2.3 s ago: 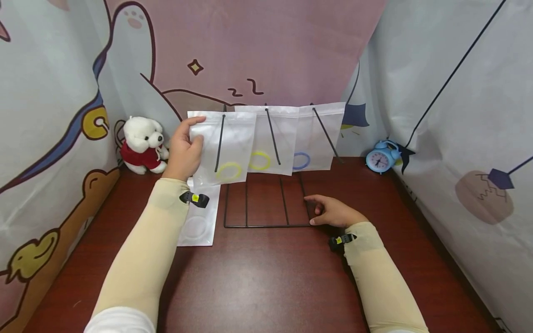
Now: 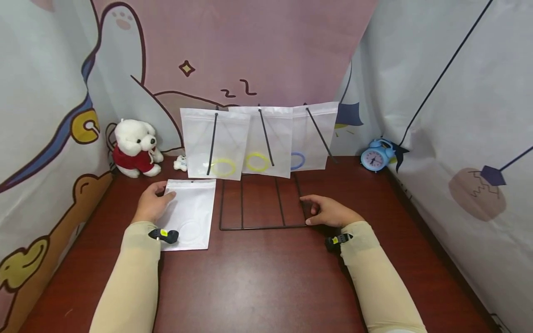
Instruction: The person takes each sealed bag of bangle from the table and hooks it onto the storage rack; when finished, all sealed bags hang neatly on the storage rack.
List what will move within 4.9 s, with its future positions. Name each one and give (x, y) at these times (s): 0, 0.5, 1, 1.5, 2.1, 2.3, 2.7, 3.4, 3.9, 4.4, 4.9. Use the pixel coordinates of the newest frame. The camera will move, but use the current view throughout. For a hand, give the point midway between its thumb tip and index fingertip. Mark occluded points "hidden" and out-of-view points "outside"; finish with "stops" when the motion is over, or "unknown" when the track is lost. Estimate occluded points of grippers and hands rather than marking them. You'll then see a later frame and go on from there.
sealed bag with white bangle: (188, 215) (188, 215) (188, 215) (186, 212) (184, 211) (185, 211) (179, 210) (168, 209) (162, 208) (157, 204) (155, 199)
left hand: (173, 188) (176, 194) (174, 197) (177, 196) (177, 196) (176, 195) (168, 188) (151, 180) (140, 181) (130, 176) (134, 167)

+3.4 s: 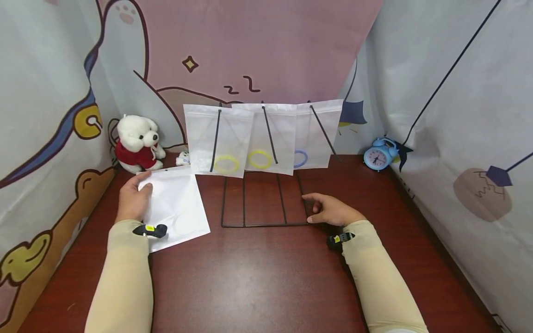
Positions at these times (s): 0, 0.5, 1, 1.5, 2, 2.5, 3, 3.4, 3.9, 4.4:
sealed bag with white bangle: (174, 206) (167, 205) (162, 200) (163, 193) (175, 189) (193, 200) (203, 206) (209, 195) (212, 190) (215, 185)
left hand: (153, 177) (142, 177) (133, 172) (136, 163) (158, 161) (177, 169) (186, 172) (192, 167) (194, 162) (195, 159)

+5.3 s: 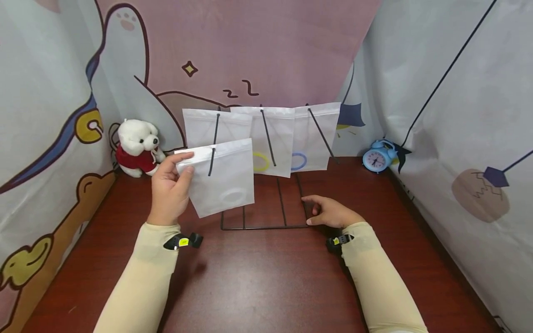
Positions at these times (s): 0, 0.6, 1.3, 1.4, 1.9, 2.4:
sealed bag with white bangle: (218, 178) (217, 167) (218, 156) (218, 155) (217, 150) hidden
left hand: (197, 159) (198, 146) (201, 132) (202, 131) (202, 126) unknown

